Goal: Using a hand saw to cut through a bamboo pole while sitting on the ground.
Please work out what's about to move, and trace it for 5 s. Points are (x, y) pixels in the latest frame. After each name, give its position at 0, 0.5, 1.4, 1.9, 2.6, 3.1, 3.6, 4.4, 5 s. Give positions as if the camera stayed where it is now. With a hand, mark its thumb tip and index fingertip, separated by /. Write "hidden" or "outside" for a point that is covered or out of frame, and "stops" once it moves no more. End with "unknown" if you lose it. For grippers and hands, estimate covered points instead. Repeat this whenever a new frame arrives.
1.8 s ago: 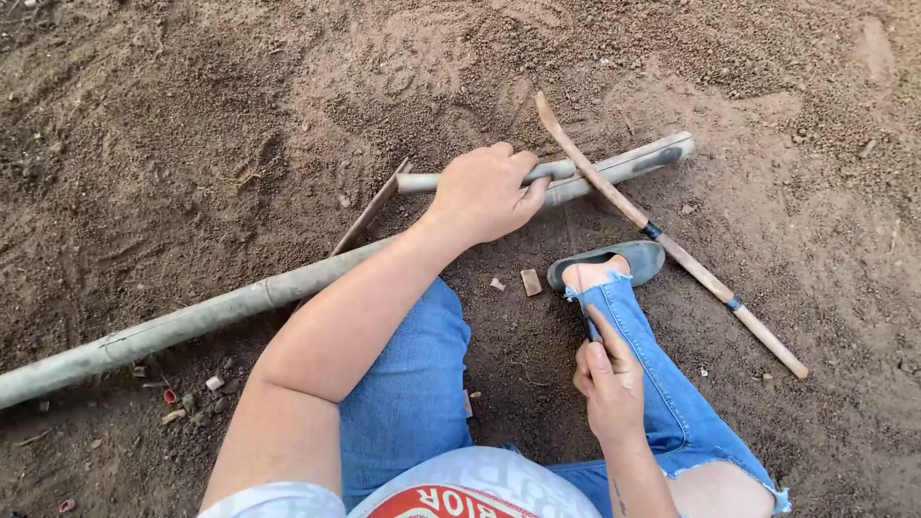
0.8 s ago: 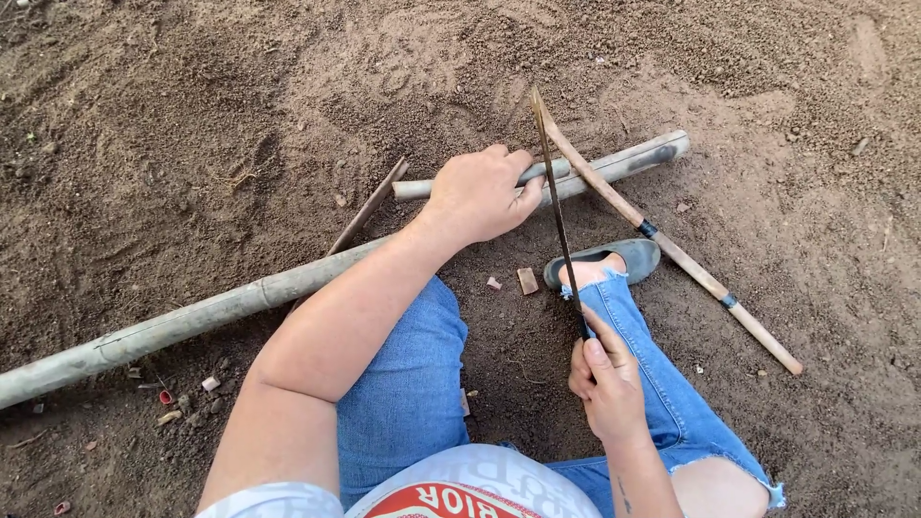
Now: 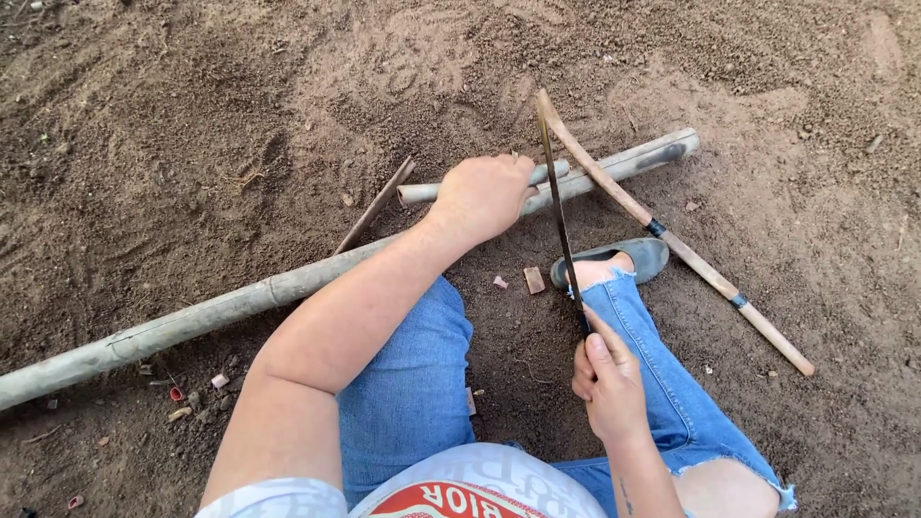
hand saw with black handle: (564, 242) (568, 243) (558, 242) (560, 242) (555, 242) (557, 243) (559, 238) (567, 231) (537, 214)
short thin bamboo piece: (484, 184) (487, 197) (480, 193) (474, 198) (479, 197) (475, 195) (478, 190) (504, 219) (469, 200)
left hand: (526, 186)/(511, 180) (534, 203)/(515, 191) (532, 200)/(508, 192) (528, 200)/(504, 192) (526, 201)/(504, 196) (520, 202)/(499, 195) (519, 199)/(497, 200) (530, 227)/(521, 230) (492, 203)/(491, 206)
right hand: (593, 338)/(582, 308) (596, 333)/(584, 305) (586, 336)/(575, 310) (594, 333)/(581, 308) (588, 344)/(578, 318) (595, 345)/(585, 321) (596, 336)/(587, 311) (586, 315)/(578, 296) (565, 280)/(564, 255)

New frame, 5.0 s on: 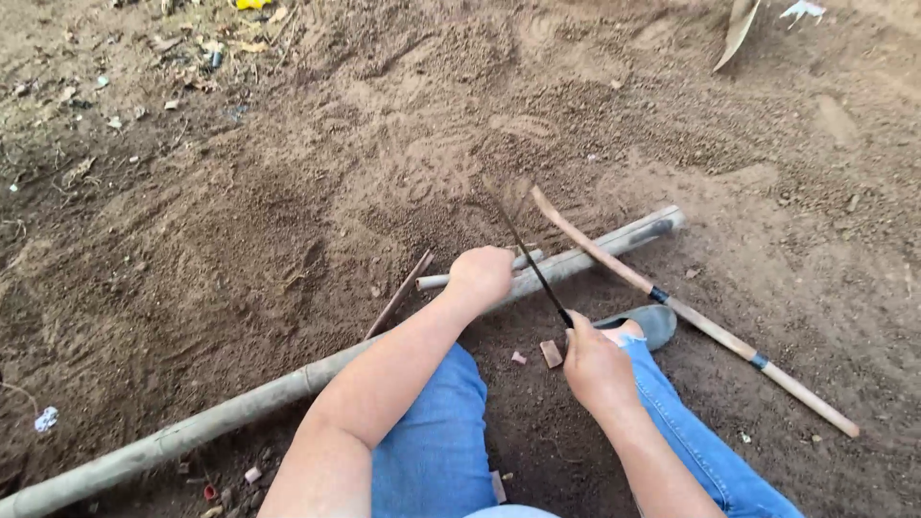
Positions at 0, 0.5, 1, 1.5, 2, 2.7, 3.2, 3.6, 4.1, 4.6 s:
hand saw with black handle: (541, 279) (539, 272) (535, 269) (535, 266) (539, 263) (534, 258) (529, 259) (532, 261) (534, 262) (535, 275)
short thin bamboo piece: (481, 272) (471, 256) (475, 256) (474, 252) (474, 262) (473, 253) (460, 256) (466, 254) stops
left hand: (500, 273)/(500, 276) (494, 254)/(489, 259) (497, 259)/(490, 261) (491, 255)/(489, 258) (505, 262)/(494, 265) (499, 255)/(491, 258) (497, 255)/(483, 255) (498, 259)/(488, 257) (512, 266)/(496, 264) (497, 261)/(489, 261)
right hand: (572, 335)/(570, 314) (562, 340)/(576, 298) (553, 340)/(563, 337) (560, 340)/(570, 338) (566, 333)/(574, 328) (560, 325)/(566, 321) (560, 323)/(559, 325) (555, 324)/(557, 328) (557, 331)/(559, 332) (558, 347)/(563, 343)

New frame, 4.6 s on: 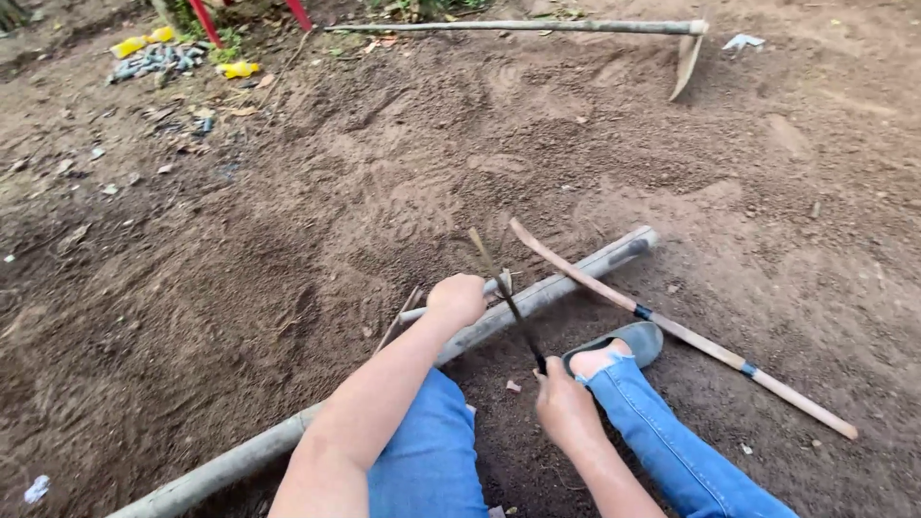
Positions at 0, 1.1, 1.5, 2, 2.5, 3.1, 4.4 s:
hand saw with black handle: (517, 314) (533, 317) (525, 313) (530, 318) (519, 322) (516, 321) (535, 312)
short thin bamboo piece: (452, 302) (474, 310) (472, 319) (469, 312) (460, 315) (453, 301) (484, 314)
left hand: (480, 302)/(473, 303) (502, 319)/(493, 318) (500, 325)/(493, 323) (508, 319)/(491, 321) (491, 326)/(483, 325) (483, 299)/(471, 302) (502, 325)/(495, 322)

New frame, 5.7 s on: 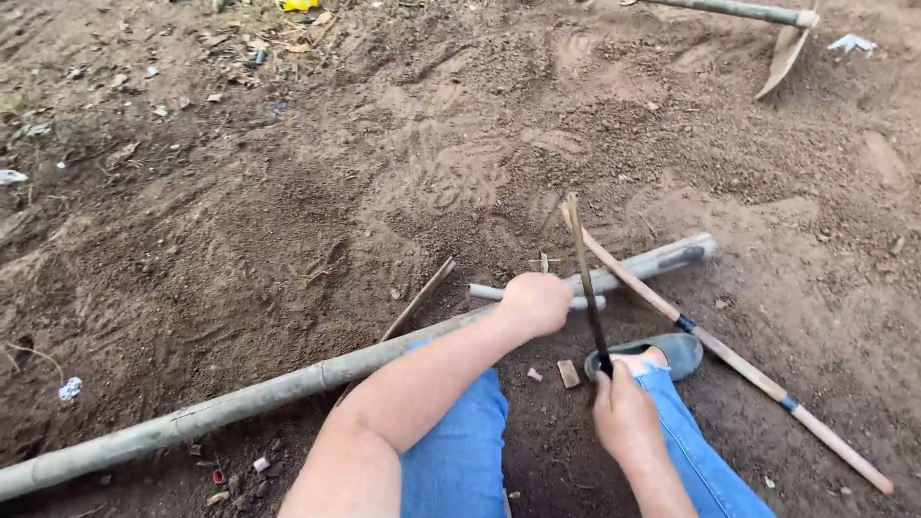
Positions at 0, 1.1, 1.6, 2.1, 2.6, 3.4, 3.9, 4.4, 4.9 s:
hand saw with black handle: (591, 305) (574, 327) (587, 323) (586, 337) (591, 317) (587, 322) (579, 321) (589, 311) (587, 320)
short thin bamboo piece: (537, 298) (511, 291) (516, 285) (518, 284) (533, 298) (523, 288) (517, 286) (528, 278) (519, 274)
left hand: (553, 310)/(548, 309) (545, 300)/(536, 268) (548, 289)/(537, 287) (553, 292)/(539, 280) (548, 308)/(542, 311) (546, 291)/(538, 291) (545, 291)/(530, 289) (562, 285)/(552, 279) (557, 266)/(544, 281)
right hand: (601, 381)/(603, 379) (605, 413)/(580, 409) (618, 419)/(612, 391) (617, 429)/(606, 404) (611, 401)/(597, 379) (614, 406)/(602, 378) (599, 412)/(581, 389) (606, 408)/(596, 374) (624, 427)/(612, 396)

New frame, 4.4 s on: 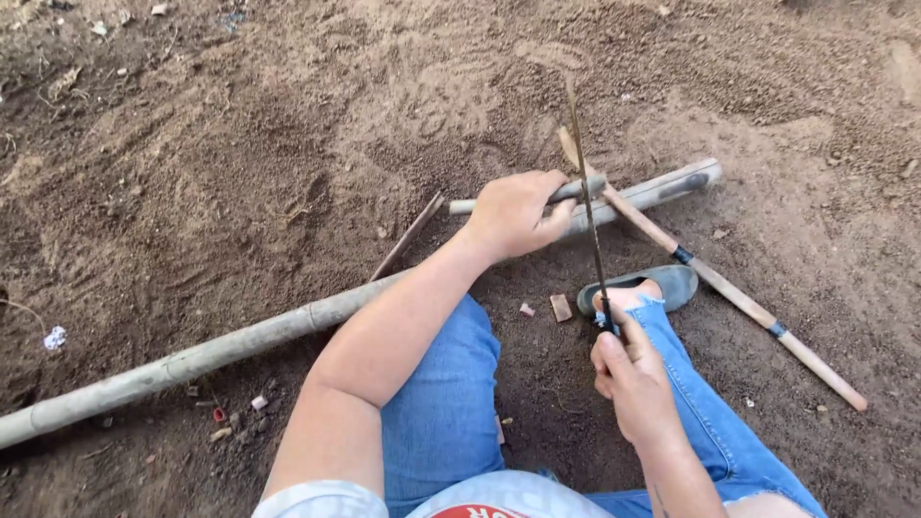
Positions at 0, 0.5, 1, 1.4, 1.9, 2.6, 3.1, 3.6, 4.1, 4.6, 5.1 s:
hand saw with black handle: (593, 235) (590, 244) (611, 254) (588, 260) (588, 262) (582, 271) (579, 273) (583, 275) (576, 277) (587, 248) (582, 250)
short thin bamboo piece: (527, 199) (516, 193) (511, 188) (509, 194) (504, 200) (500, 201) (497, 209) (494, 215) (496, 209) (526, 231) (515, 220)
left hand: (566, 206)/(555, 199) (560, 183)/(545, 200) (551, 176)/(535, 189) (548, 178)/(531, 194) (554, 203)/(527, 203) (536, 211)/(518, 207) (528, 219)/(511, 219) (529, 218)/(511, 225) (526, 218)/(506, 216) (544, 246)/(534, 241) (544, 233)/(525, 227)
right hand: (605, 337)/(596, 301) (621, 355)/(611, 323) (631, 365)/(624, 328) (618, 370)/(613, 334) (629, 383)/(629, 333) (606, 381)/(608, 331) (609, 382)/(610, 335) (610, 377)/(619, 327) (604, 360)/(605, 360) (599, 330)/(601, 330) (594, 335)/(598, 338)

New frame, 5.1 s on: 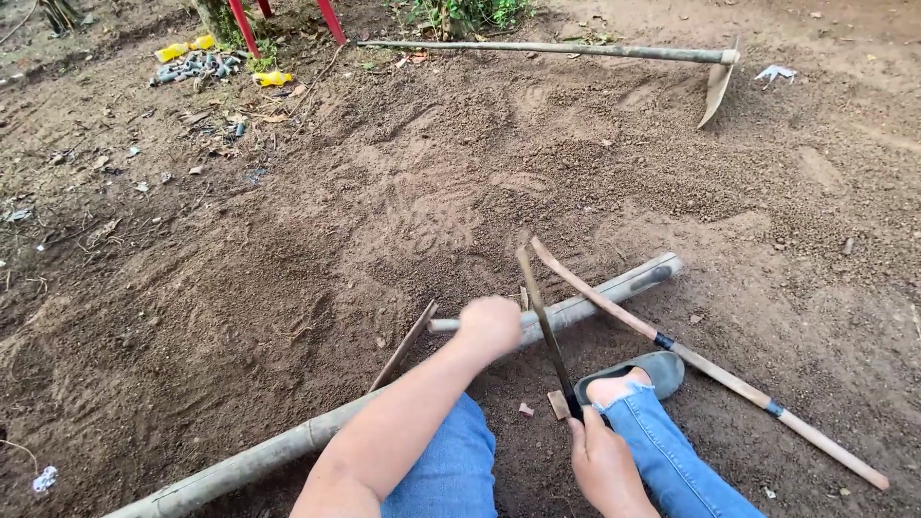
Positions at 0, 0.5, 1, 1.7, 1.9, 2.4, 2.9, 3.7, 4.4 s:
hand saw with black handle: (553, 345) (553, 359) (548, 352) (550, 360) (550, 361) (549, 374) (550, 356) (550, 353) (543, 351)
short thin bamboo piece: (491, 322) (480, 309) (477, 310) (477, 311) (477, 311) (470, 315) (488, 324) (486, 317) (472, 307)
left hand: (517, 331)/(500, 328) (499, 314)/(493, 318) (494, 314)/(489, 318) (498, 317)/(492, 317) (498, 320)/(492, 320) (492, 323)/(482, 324) (509, 334)/(501, 334) (516, 326)/(501, 324) (507, 312)/(488, 314)
right hand: (575, 425)/(580, 430) (584, 447)/(586, 446) (578, 442)/(582, 434) (576, 446)/(573, 443) (581, 452)/(576, 448) (579, 464)/(575, 457) (574, 445)/(575, 441) (569, 431)/(570, 395) (580, 436)/(569, 406)

